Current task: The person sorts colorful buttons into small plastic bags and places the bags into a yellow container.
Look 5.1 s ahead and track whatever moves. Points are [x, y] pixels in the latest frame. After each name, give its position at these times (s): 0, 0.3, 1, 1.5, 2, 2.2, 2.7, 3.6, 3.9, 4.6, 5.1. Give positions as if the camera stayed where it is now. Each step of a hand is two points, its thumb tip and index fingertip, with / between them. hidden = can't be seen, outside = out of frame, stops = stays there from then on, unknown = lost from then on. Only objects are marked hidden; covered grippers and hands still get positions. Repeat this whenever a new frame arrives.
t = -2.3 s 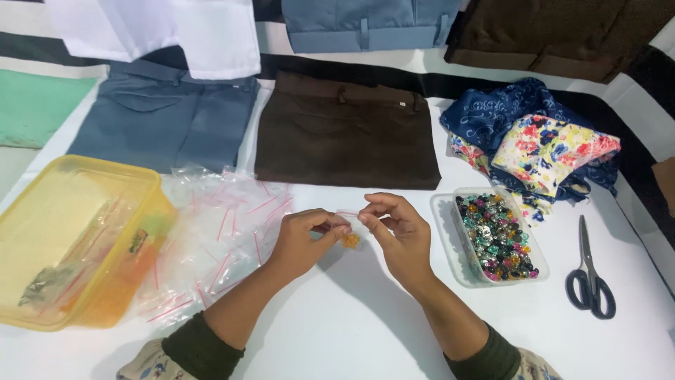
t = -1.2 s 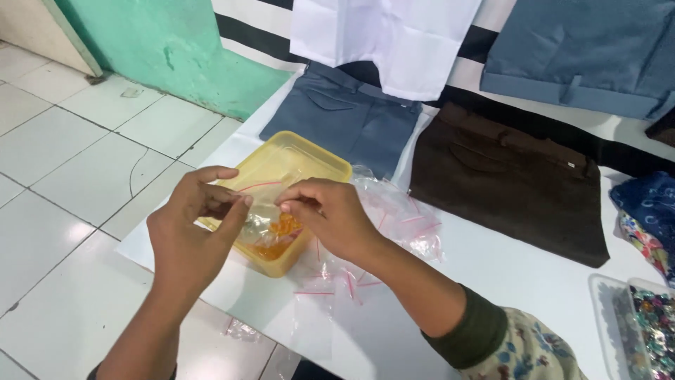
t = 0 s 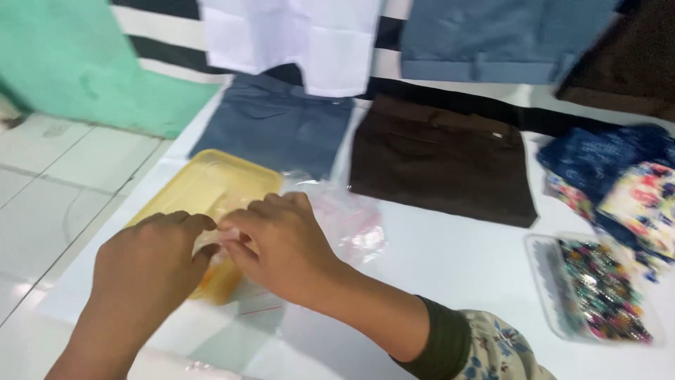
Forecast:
dark round button: hidden hidden hidden hidden hidden hidden hidden hidden hidden [602, 266] [503, 257]
dark round button: hidden hidden hidden hidden hidden hidden hidden hidden hidden [602, 269] [515, 286]
left hand: [215, 256]/[200, 239] [349, 253]/[346, 235] [570, 270]/[574, 265] [570, 271]/[566, 268] [574, 286]/[576, 279] [570, 283]/[574, 279] [573, 283]/[581, 278] [577, 281]/[580, 281] [577, 270]/[585, 269] [592, 269]/[602, 263] [493, 257]/[501, 245]
right hand: [230, 240]/[227, 237] [355, 273]/[354, 262] [613, 290]/[603, 278] [603, 283]/[601, 273] [621, 317]/[611, 298] [623, 302]/[614, 287] [604, 293]/[594, 279] [594, 307]/[588, 290] [589, 305]/[583, 287] [614, 274]/[608, 270] [519, 290]/[524, 289]

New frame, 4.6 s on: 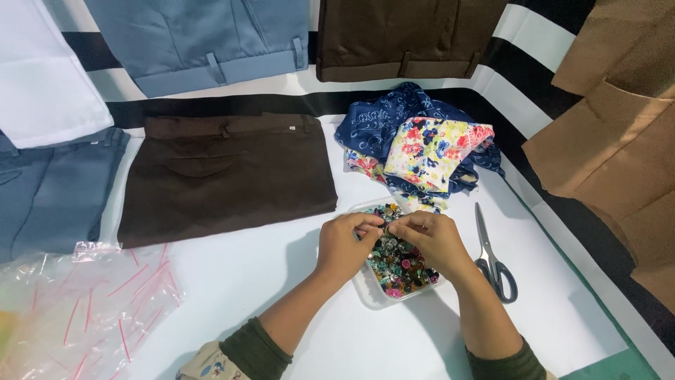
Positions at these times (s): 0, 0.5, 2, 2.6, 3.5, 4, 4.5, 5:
dark round button: [378, 228] [295, 256] [262, 280] stops
dark round button: [387, 227] [306, 283] [289, 287] [289, 287] [289, 287] [289, 287] [289, 287] [281, 287]
dark round button: hidden hidden hidden hidden hidden hidden [291, 287] [276, 278]
left hand: [377, 231]/[382, 223] [292, 257]/[293, 243] [376, 262]/[367, 259] [368, 244]/[364, 249] [361, 235]/[360, 239] [357, 237]/[356, 244] [248, 278]/[249, 283] [260, 285]/[258, 292]
right hand: [393, 229]/[391, 225] [308, 286]/[309, 285] [391, 226]/[387, 221] [386, 229]/[383, 222] [380, 235]/[374, 230] [390, 218]/[386, 215] [297, 285]/[295, 285] [286, 281]/[277, 276]

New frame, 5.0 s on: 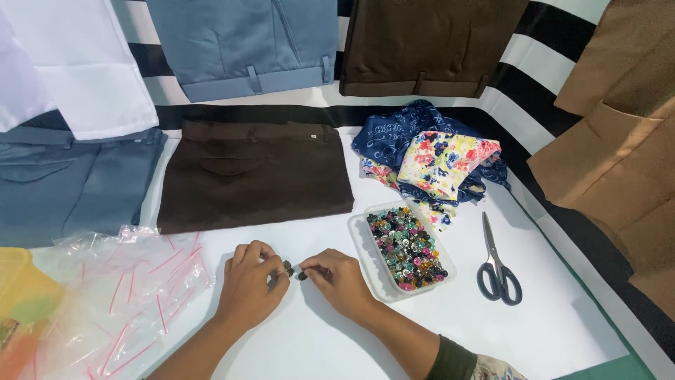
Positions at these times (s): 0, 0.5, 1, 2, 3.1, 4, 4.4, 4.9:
dark round button: hidden hidden hidden [346, 231] hidden hidden [290, 282] [290, 282]
left hand: [282, 275]/[279, 281] [297, 249]/[291, 258] [382, 236]/[383, 234] [337, 235]/[337, 234] [323, 268]/[315, 273] [375, 231]/[374, 224] [372, 228]/[373, 220] [385, 222]/[387, 217]
right hand: [307, 271]/[299, 265] [312, 268]/[299, 260] [404, 254]/[396, 245] [396, 232]/[396, 230] [378, 225]/[380, 214] [403, 223]/[403, 218] stops

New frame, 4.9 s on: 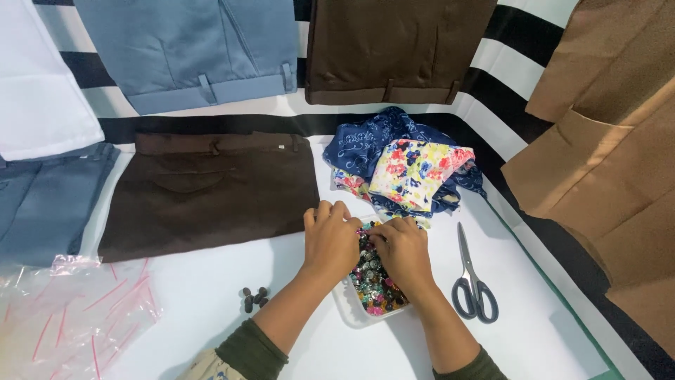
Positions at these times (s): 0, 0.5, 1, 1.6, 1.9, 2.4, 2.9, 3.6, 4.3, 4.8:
dark round button: hidden hidden hidden hidden hidden hidden hidden hidden [240, 310] [255, 324]
dark round button: hidden hidden hidden hidden hidden hidden hidden hidden [274, 300] [263, 317]
left hand: [354, 237]/[356, 231] [356, 237]/[359, 238] [361, 238]/[361, 238] [345, 261]/[345, 256] [285, 274]/[282, 270] [350, 268]/[354, 258] [374, 290]/[373, 283] [372, 276]/[372, 275] [236, 314]/[241, 310] [245, 318]/[242, 320]
right hand: [374, 237]/[370, 235] [382, 225]/[380, 222] [376, 234]/[380, 230] [358, 239]/[355, 227] [322, 271]/[319, 266] [389, 261]/[381, 248] [398, 293]/[384, 283] [392, 280]/[383, 268] [276, 301]/[271, 297] [271, 300]/[268, 296]

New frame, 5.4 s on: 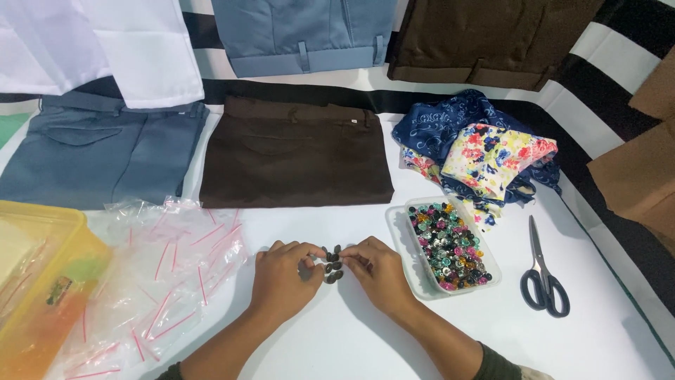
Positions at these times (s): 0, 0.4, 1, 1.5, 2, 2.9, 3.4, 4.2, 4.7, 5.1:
small clear zip bag with red seal: hidden hidden hidden outside outside [298, 243] [299, 245] [309, 259] [292, 258] [288, 247]
left hand: [318, 269]/[324, 260] [320, 268]/[326, 256] [212, 327]/[217, 278] outside/[66, 370] outside [301, 243]/[299, 234] [298, 243]/[298, 243] [302, 255]/[302, 259] [317, 282]/[314, 247] [306, 262]/[296, 221]
right hand: [346, 261]/[339, 254] [348, 257]/[338, 246] [265, 298]/[248, 293] outside/[98, 360] outside [317, 237]/[314, 196] [307, 243]/[302, 207] [311, 251]/[307, 251] [311, 266]/[311, 256] [326, 248]/[322, 244]

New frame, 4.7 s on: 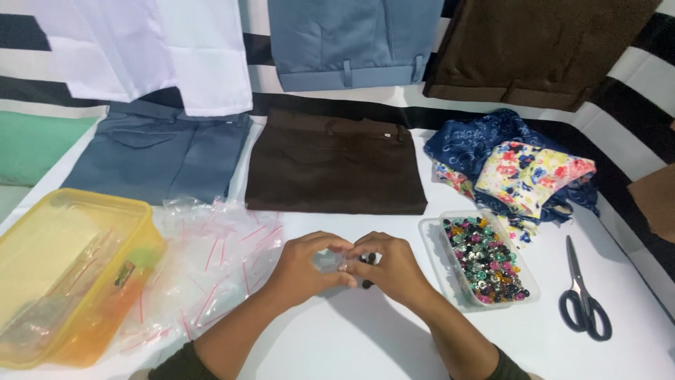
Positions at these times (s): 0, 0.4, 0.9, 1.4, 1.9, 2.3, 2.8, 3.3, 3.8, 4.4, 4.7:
small clear zip bag with red seal: [329, 260] [325, 249] [328, 247] [328, 246] [330, 247] stops
left hand: [353, 284]/[351, 250] [343, 264]/[334, 225] [346, 262]/[333, 222] [346, 258]/[332, 220] [348, 261]/[335, 220] [353, 265]/[339, 224] [350, 262]/[339, 225] stops
right hand: [348, 268]/[348, 259] [360, 252]/[356, 249] [360, 239]/[355, 232] [375, 241]/[373, 236] [371, 254]/[366, 250] [353, 237]/[350, 228] [366, 259]/[361, 256] [355, 242]/[352, 235] [367, 260]/[368, 258] [364, 243]/[363, 235] [366, 275]/[359, 267]

